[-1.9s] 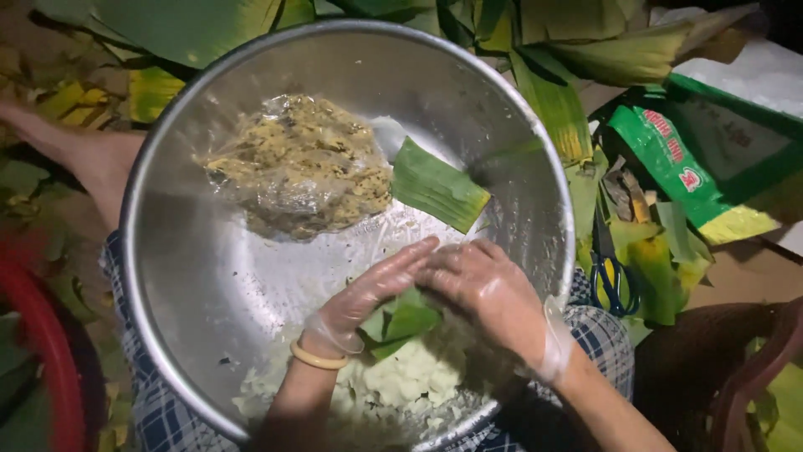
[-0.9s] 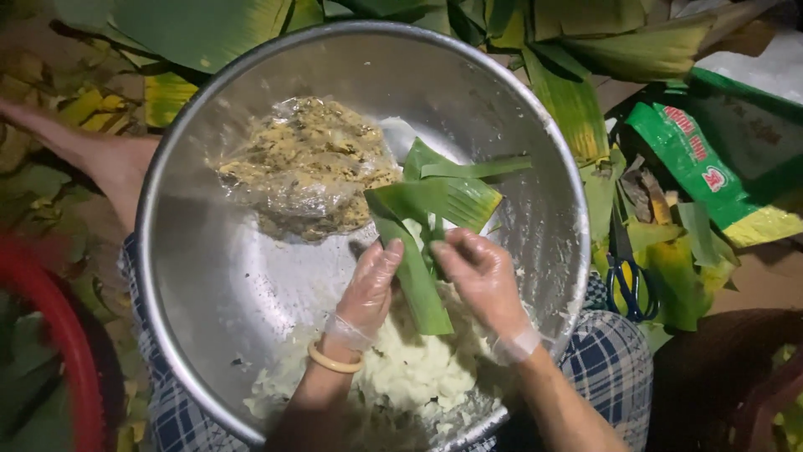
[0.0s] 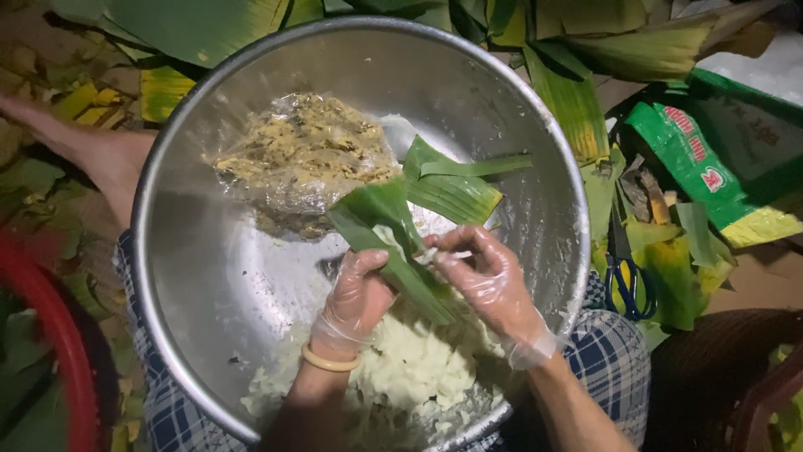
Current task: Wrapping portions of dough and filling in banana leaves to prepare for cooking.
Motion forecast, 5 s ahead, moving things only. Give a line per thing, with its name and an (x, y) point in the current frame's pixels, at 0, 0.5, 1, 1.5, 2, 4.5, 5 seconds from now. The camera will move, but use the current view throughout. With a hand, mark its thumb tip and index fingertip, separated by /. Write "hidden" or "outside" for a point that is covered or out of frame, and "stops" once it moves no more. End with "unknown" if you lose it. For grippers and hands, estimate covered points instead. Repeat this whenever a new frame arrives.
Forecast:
banana leaf wrapper with dough: (386, 245) (361, 237) (355, 251) (335, 249) (347, 241) hidden hidden
left hand: (395, 246)/(398, 217) (348, 231)/(338, 246) (345, 230)/(369, 244) (323, 226)/(350, 259) (341, 225)/(367, 253) (193, 250)/(173, 245) (187, 197)/(190, 199)
right hand: (427, 262)/(432, 247) (346, 275)/(371, 226) (357, 274)/(369, 234) (348, 270)/(333, 269) (348, 268)/(354, 249) unknown

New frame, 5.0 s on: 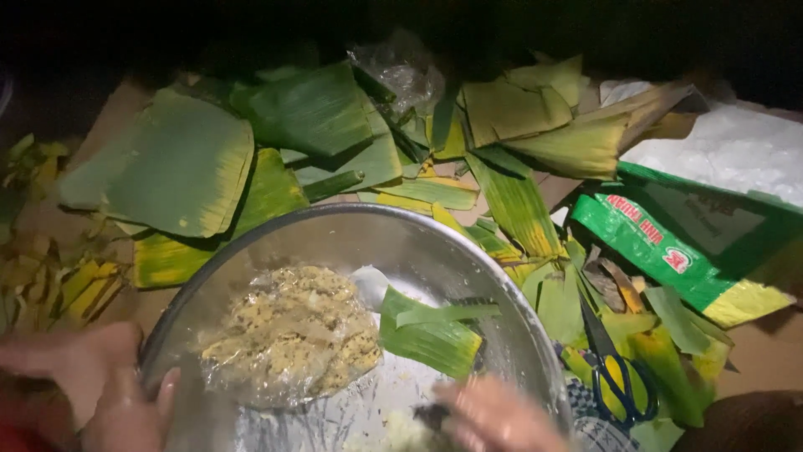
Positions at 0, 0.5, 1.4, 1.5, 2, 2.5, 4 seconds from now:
broad banana leaf sheet: (364, 161) (364, 161) (374, 141) (370, 132) (481, 122) (419, 281) (269, 409)
right hand: (437, 427)/(434, 405) (420, 159)/(427, 116) (414, 175)/(404, 162) (415, 165)/(404, 143) (572, 176)/(560, 160) (429, 428)/(423, 388) (292, 369)/(287, 325)

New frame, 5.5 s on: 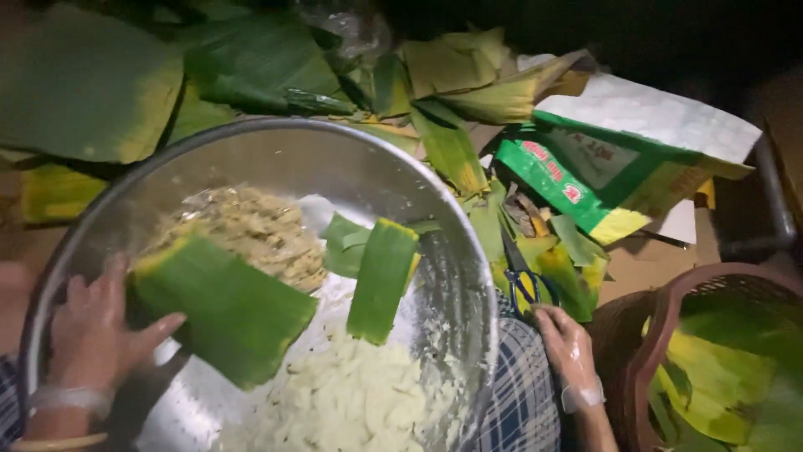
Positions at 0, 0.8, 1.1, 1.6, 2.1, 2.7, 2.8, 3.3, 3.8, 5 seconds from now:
blue-handled scissors: (519, 270) (524, 272) (539, 264) (564, 300) (562, 304) (601, 327) (556, 359) (497, 395) (487, 414) (406, 400)
broad banana leaf sheet: (226, 305) (250, 335) (225, 309) (303, 301) (313, 310) (311, 273) (322, 282) (427, 309) (456, 378) (350, 306)
yellow-green banana leaf scrap: (562, 276) (562, 276) (562, 276) (539, 269) (533, 272) (560, 294) (541, 300) (529, 340) stops
left hand: (171, 316)/(114, 253) (168, 366)/(155, 362) (150, 354)/(143, 320) (213, 345)/(231, 313) (263, 337)/(251, 306) (286, 332)/(291, 292) (300, 341)/(302, 290) (389, 380)/(401, 330) (429, 394)/(432, 401) (330, 339)/(305, 294)
right hand: (537, 317)/(535, 305) (526, 307)/(547, 289) (536, 302)/(548, 295) (546, 329)/(557, 323) (544, 332)/(557, 323) (558, 362)/(577, 341) (565, 363)/(552, 350) (520, 408)/(506, 413) (524, 442)/(503, 423) (428, 422)/(406, 422)

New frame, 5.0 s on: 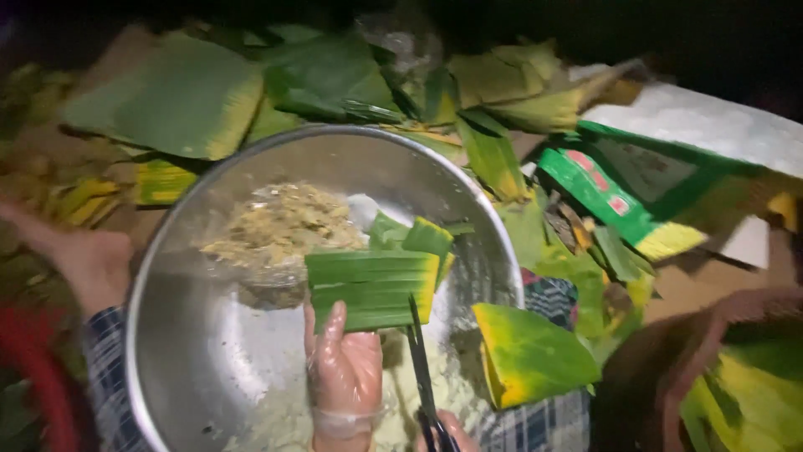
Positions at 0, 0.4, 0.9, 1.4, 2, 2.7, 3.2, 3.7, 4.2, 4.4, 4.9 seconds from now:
blue-handled scissors: (425, 395) (445, 385) (451, 376) (509, 355) (592, 281) (589, 270) (593, 269) (550, 275) (532, 290) (532, 290) hidden
yellow-edged banana leaf piece: (388, 234) (388, 234) (388, 234) (388, 234) (388, 234) (442, 248) (436, 235) (188, 329) (188, 360) (198, 359) (87, 332)
narrow banana leaf strip: (458, 229) (458, 229) (458, 229) (458, 229) (458, 229) (458, 229) (460, 225) hidden hidden hidden outside
broad banana leaf sheet: (371, 290) (385, 311) (377, 325) (308, 309) (368, 270) (307, 243) stops
long folded banana leaf piece: (428, 241) (428, 241) (428, 241) (428, 241) (428, 241) (361, 207) (359, 226) stops
small cut banana leaf piece: hidden (396, 264) (396, 264) (396, 264) (399, 253) (353, 245) (344, 252) (334, 260) stops
yellow-green banana leaf scrap: (529, 355) (529, 355) (529, 355) (529, 355) (529, 355) (529, 355) (529, 355) (529, 355) (523, 302) (545, 296) (554, 292)
left hand: (348, 310)/(329, 270) (379, 345)/(369, 307) (376, 356)/(380, 330) (313, 342)/(317, 329) (411, 300)/(432, 247) (428, 259)/(440, 234) (415, 243)/(434, 225) (174, 334)/(167, 340) (182, 364)/(175, 331) (181, 360)/(166, 328) (136, 299)/(115, 280)
right hand: (445, 418)/(424, 417) (446, 415)/(431, 404) (466, 426)/(437, 400) (510, 396)/(503, 402) (570, 308)/(581, 297) (566, 299)/(576, 292) (579, 301)/(591, 288) (560, 290)/(577, 279) (516, 355)/(530, 313) (545, 332)/(546, 312) (524, 295)/(530, 264)

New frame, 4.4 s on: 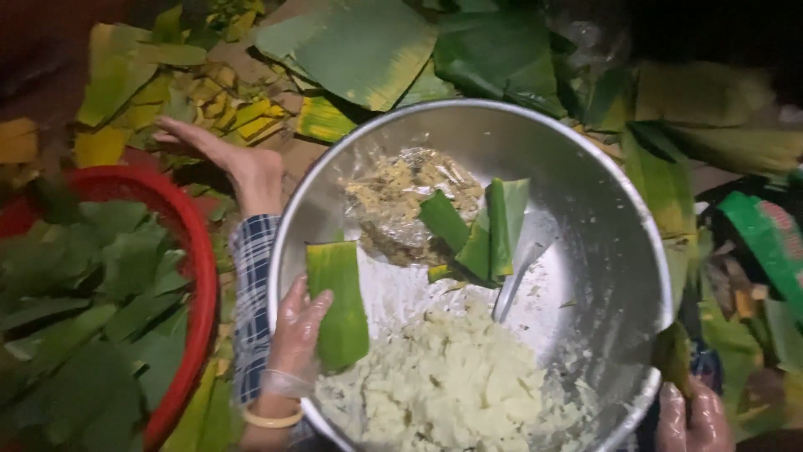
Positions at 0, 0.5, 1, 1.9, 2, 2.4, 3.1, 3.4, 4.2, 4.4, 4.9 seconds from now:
yellow-edged banana leaf piece: (338, 301) (267, 250) (189, 193) stops
broad banana leaf sheet: (444, 220) (444, 220) (444, 220) (431, 219) (437, 210) (433, 190) (433, 190) (433, 190) (433, 190) (433, 190) (510, 182)
long folded banana leaf piece: (507, 226) (507, 226) (480, 226) (352, 243) (354, 242) (355, 240) (347, 248) (348, 239) (342, 241) stops
small cut banana leaf piece: (477, 249) (477, 249) (470, 244) (461, 237) (475, 237) (532, 237) stops
yellow-green banana leaf scrap: (673, 358) (696, 361) (717, 367) stops
left hand: (327, 298)/(314, 265) (311, 234)/(305, 213) (437, 281)/(436, 257) (329, 238)/(331, 241) (329, 239)/(331, 240) (345, 242)/(340, 235) (342, 230)/(313, 244) (331, 231)/(321, 222) (410, 305)/(408, 297) (361, 239)/(350, 237) (329, 233)/(319, 235)
right hand: (671, 397)/(677, 375) (681, 353)/(702, 323) (476, 259)/(482, 245) (444, 269)/(458, 210) (465, 242)/(471, 201) (430, 243)/(423, 208) (445, 290)/(450, 266) (491, 244)/(493, 213) (659, 218)/(674, 164) (514, 246)/(516, 201) (539, 201)/(550, 167)

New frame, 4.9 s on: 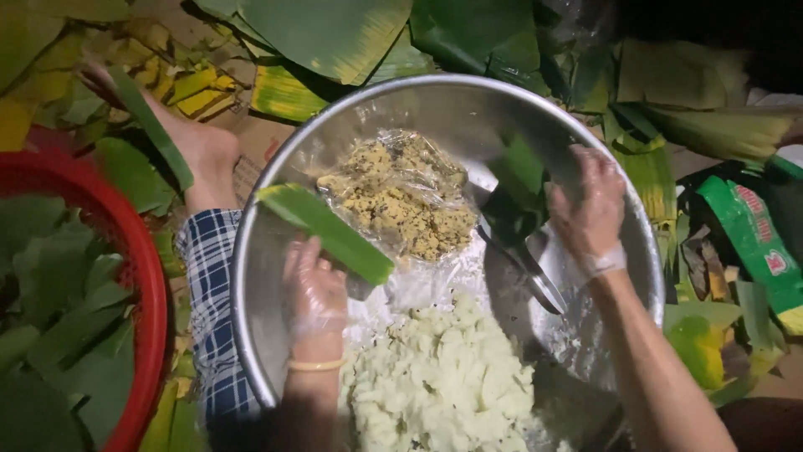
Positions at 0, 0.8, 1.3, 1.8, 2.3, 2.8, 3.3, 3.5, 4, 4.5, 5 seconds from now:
blue-handled scissors: hidden hidden hidden hidden hidden (691, 347) (711, 429) (615, 449) outside outside (717, 351)
broad banana leaf sheet: (517, 169) (510, 188) stops
long folded banana leaf piece: (326, 232) (395, 246) (388, 261) (426, 279) (429, 285) (431, 295) (468, 308) (530, 346) (604, 412) (596, 420) (397, 263)
yellow-green banana leaf scrap: (695, 352) (695, 352) (695, 352) (695, 352) (720, 302) (773, 335) stops
left hand: (316, 226)/(303, 228) (392, 237)/(369, 232) (383, 283)/(388, 222) (422, 284)/(432, 261) (434, 287)/(440, 251) (444, 294)/(442, 262) (483, 311)/(481, 277) (531, 341)/(536, 326) (606, 413)/(605, 414) (613, 414)/(613, 413) (389, 260)/(381, 229)
right hand: (547, 191)/(562, 155) (455, 285)/(449, 268) (691, 344)/(692, 337) (666, 353)/(710, 307) (756, 331)/(758, 323) (691, 375)/(711, 362) outside/(706, 427) outside/(626, 450) outside outside (699, 374)/(728, 352)

